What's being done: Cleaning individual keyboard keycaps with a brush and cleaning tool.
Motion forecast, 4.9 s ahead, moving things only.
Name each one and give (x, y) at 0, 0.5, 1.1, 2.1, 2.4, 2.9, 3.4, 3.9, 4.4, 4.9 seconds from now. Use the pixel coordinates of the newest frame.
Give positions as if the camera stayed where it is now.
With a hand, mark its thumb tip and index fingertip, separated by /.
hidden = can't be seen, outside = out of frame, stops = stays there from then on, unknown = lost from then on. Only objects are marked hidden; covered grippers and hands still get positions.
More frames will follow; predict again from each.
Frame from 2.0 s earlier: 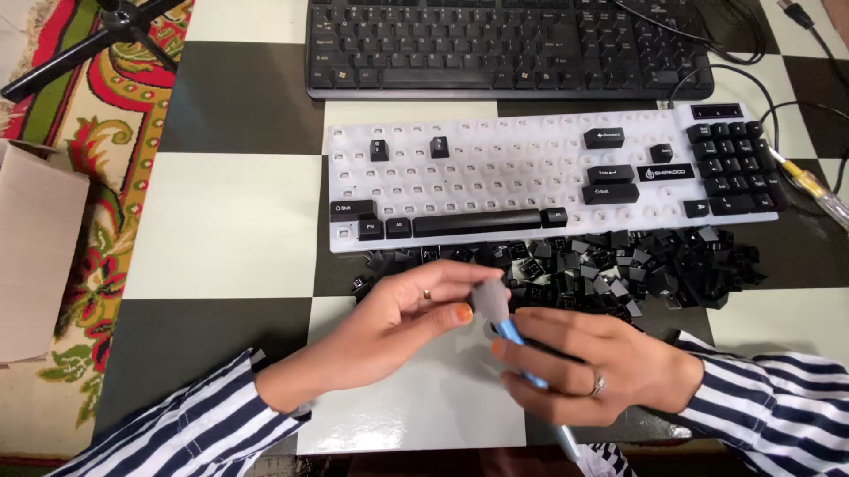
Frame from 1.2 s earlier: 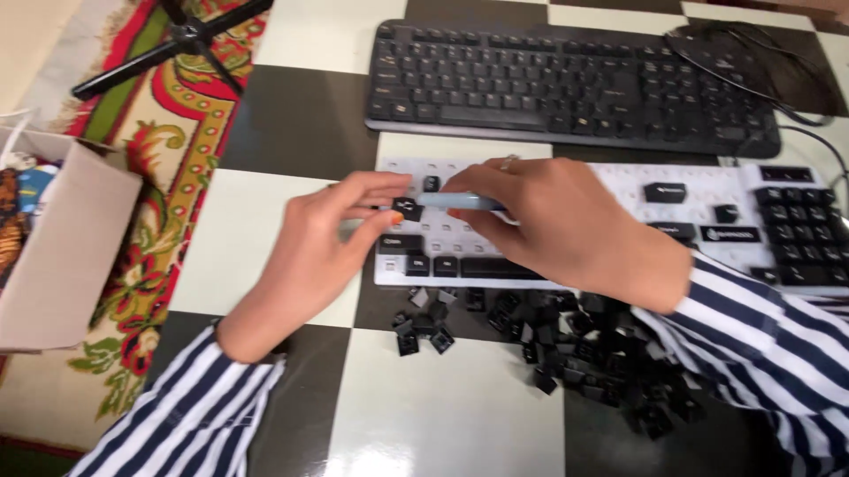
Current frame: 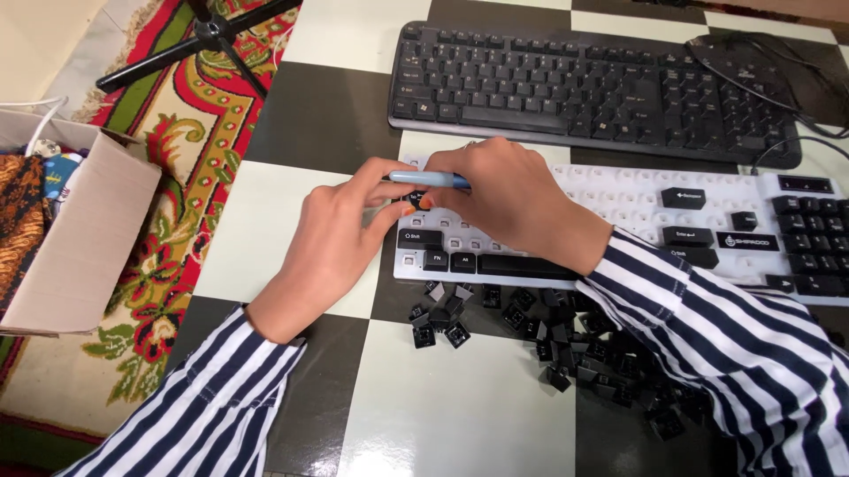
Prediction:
blue-handled brush: (455, 182) (454, 192) (480, 310) (631, 315) (627, 310) (624, 318) (604, 328) (600, 330) stops
small black keycap: hidden hidden hidden hidden (514, 314) (511, 310) (506, 302) (485, 340) stops
left hand: (404, 205)/(403, 170) (398, 208)/(407, 166) (424, 222)/(433, 188) (500, 330)/(508, 306) (497, 299)/(515, 277) (503, 314)/(513, 283) (508, 320)/(515, 285) (458, 310)/(471, 279) (487, 315)/(502, 279) (487, 318)/(499, 275)
right hand: (428, 201)/(427, 190) (432, 211)/(427, 195) (459, 336)/(456, 305) (581, 327)/(570, 306) (574, 321)/(565, 306) (575, 329)/(562, 309) (565, 343)/(557, 302) (571, 342)/(552, 298) stops

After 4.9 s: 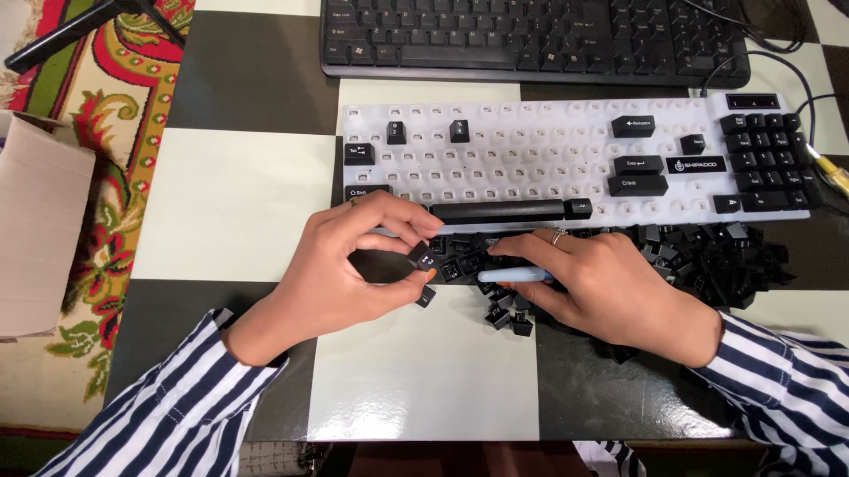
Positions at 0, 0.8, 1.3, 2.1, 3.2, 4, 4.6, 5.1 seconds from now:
blue-handled brush: (544, 274) (543, 275) (570, 287) (556, 379) (569, 380) (564, 374) (583, 361) (594, 353)
black F5 keycap: (422, 256) (401, 257) (440, 260) (504, 304) (491, 292) (493, 277) (487, 287) (489, 286)
left hand: (429, 274)/(436, 228) (434, 274)/(423, 230) (444, 269)/(448, 247) (501, 319)/(480, 283) (495, 314)/(508, 265) (487, 302)/(505, 262) (488, 310)/(504, 270) (485, 308)/(501, 270)
right hand: (517, 291)/(499, 248) (517, 293)/(499, 248) (555, 286)/(539, 256) (531, 395)/(544, 368) (534, 407)/(558, 381) (537, 380)/(550, 368) (571, 379)/(556, 359) (565, 362)/(567, 351)

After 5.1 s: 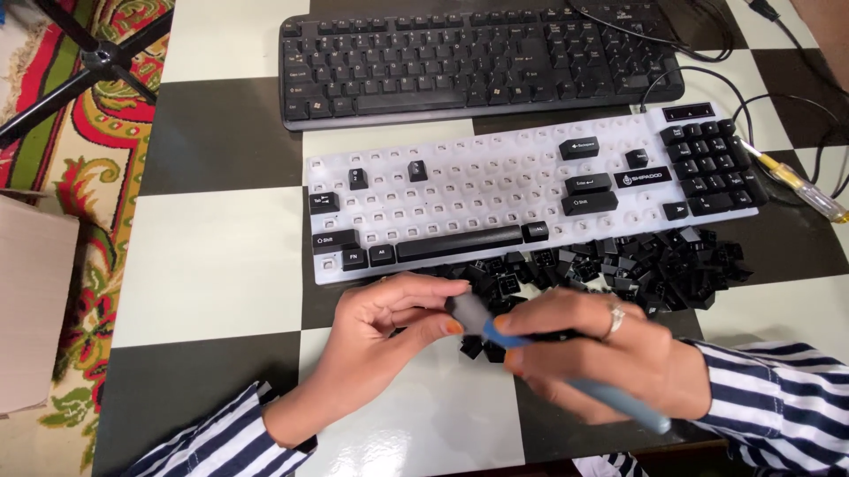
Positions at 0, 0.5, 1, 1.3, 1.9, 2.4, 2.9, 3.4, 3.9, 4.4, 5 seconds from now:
blue-handled brush: (547, 358) (555, 357) (544, 376) (540, 377) (531, 379) (535, 147) (478, 119) stops
black F5 keycap: (451, 305) (453, 308) (452, 302) (455, 307) (447, 311) (439, 164) (438, 133) stops
left hand: (449, 326)/(461, 288) (453, 329)/(467, 289) (447, 322)/(463, 283) (449, 327)/(465, 287) (440, 333)/(455, 293) (440, 179)/(448, 152) (435, 146)/(423, 141) (434, 139)/(428, 133) (432, 136)/(433, 119) (432, 138)/(430, 126) (438, 141)/(445, 98)
right hand: (524, 370)/(519, 358) (535, 367)/(529, 356) (531, 391)/(512, 373) (525, 393)/(509, 373) (521, 394)/(505, 383) (522, 167)/(491, 141) (453, 135)/(458, 124) (459, 138)/(456, 129) (458, 138)/(455, 123) (455, 140)/(458, 121) (457, 143)/(457, 130)

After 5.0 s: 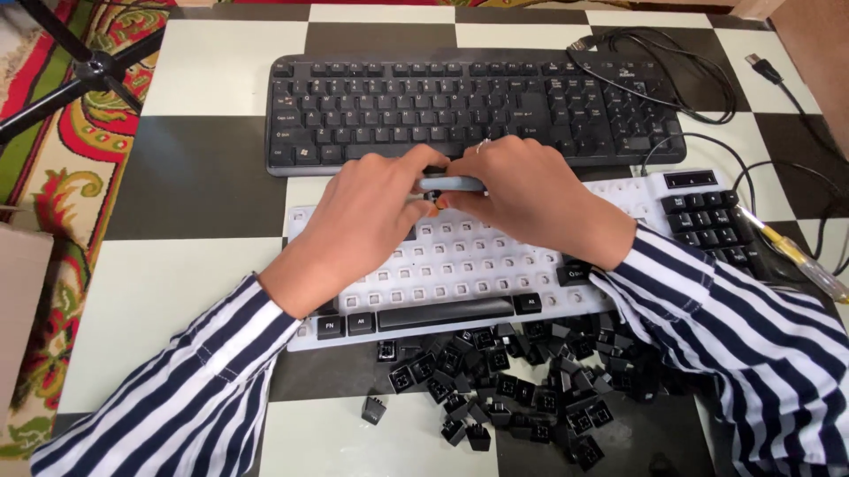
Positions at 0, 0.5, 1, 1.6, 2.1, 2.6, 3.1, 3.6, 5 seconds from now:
blue-handled brush: (475, 184) (472, 185) (552, 253) outside outside (579, 414) (547, 412) (539, 459) (547, 437)
left hand: (430, 206)/(439, 162) (425, 207)/(440, 173) (456, 254)/(461, 208) (425, 429)/(397, 353) (428, 402)/(402, 365) (426, 387)/(411, 344) (408, 362)/(421, 323) (412, 363)/(415, 332) (412, 402)/(407, 377)
right hand: (452, 205)/(452, 189) (452, 212)/(445, 176) (531, 270)/(503, 221) outside/(486, 457) outside/(555, 467) (533, 454)/(504, 395) (496, 451)/(471, 395) (517, 472)/(461, 461) (499, 455)/(472, 423)

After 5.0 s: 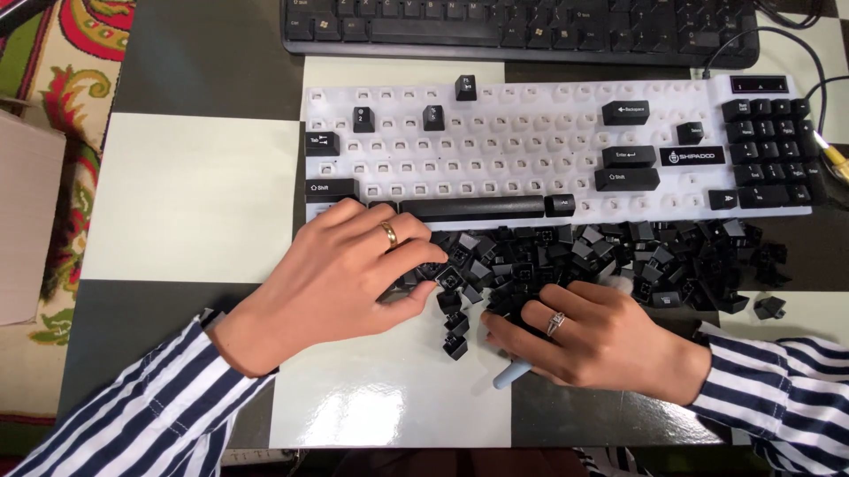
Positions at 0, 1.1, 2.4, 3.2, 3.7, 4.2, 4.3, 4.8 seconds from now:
blue-handled brush: (562, 333) (561, 335) (553, 412) (551, 382) (548, 363) stops
black Ctrl keycap: hidden (443, 248) (520, 317) (501, 317) (499, 305) stops
left hand: (428, 287)/(426, 262) (434, 259)/(437, 244) (503, 329)/(522, 302) (497, 339)/(500, 299) (500, 326)/(501, 292) (494, 322)/(489, 291) (495, 324)/(491, 295) (496, 328)/(498, 298)
right hand: (510, 348)/(488, 315) (515, 347)/(490, 317) (537, 450)/(524, 445) (536, 387)/(508, 402) (522, 358)/(507, 374) (520, 357)/(505, 363) (519, 355)/(507, 365) (523, 359)/(510, 368)

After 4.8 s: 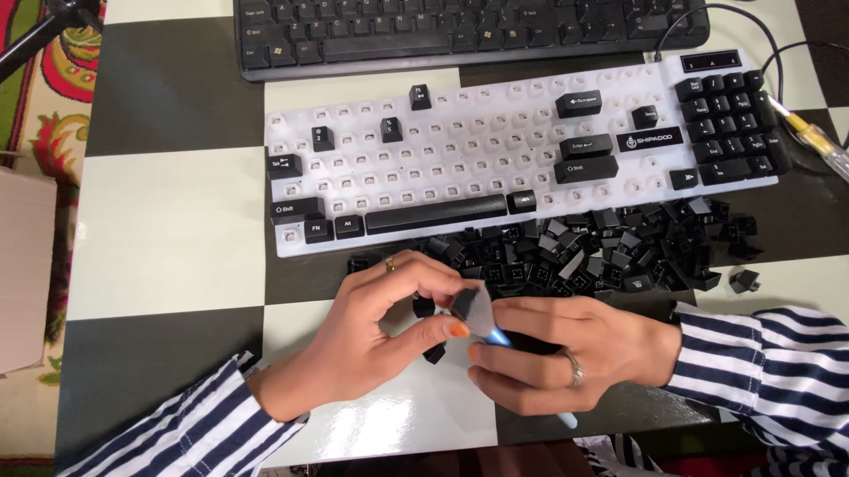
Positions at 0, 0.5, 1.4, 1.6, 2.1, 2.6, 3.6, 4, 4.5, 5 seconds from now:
blue-handled brush: (516, 356) (524, 380) (528, 373) (527, 380) (529, 382) (543, 385) (543, 386) (624, 327) (694, 200) (658, 203)
black Ctrl keycap: (464, 303) (463, 298) (469, 310) (471, 311) (465, 305) (464, 302) (478, 303) (516, 321) (646, 176) (620, 182)
left hand: (461, 329)/(462, 300) (454, 315)/(479, 277) (447, 316)/(487, 284) (449, 320)/(486, 289) (456, 319)/(464, 285) (458, 318)/(468, 283) (464, 317)/(470, 286) (502, 326)/(504, 318) (588, 190)/(626, 156) (577, 218)/(614, 182)
right hand: (495, 357)/(479, 368) (505, 382)/(501, 395) (506, 367)/(504, 384) (497, 371)/(494, 380) (511, 385)/(500, 389) (513, 411)/(508, 384) (512, 386)/(510, 368) (565, 305)/(543, 302) (667, 202)/(662, 159) (653, 207)/(630, 165)

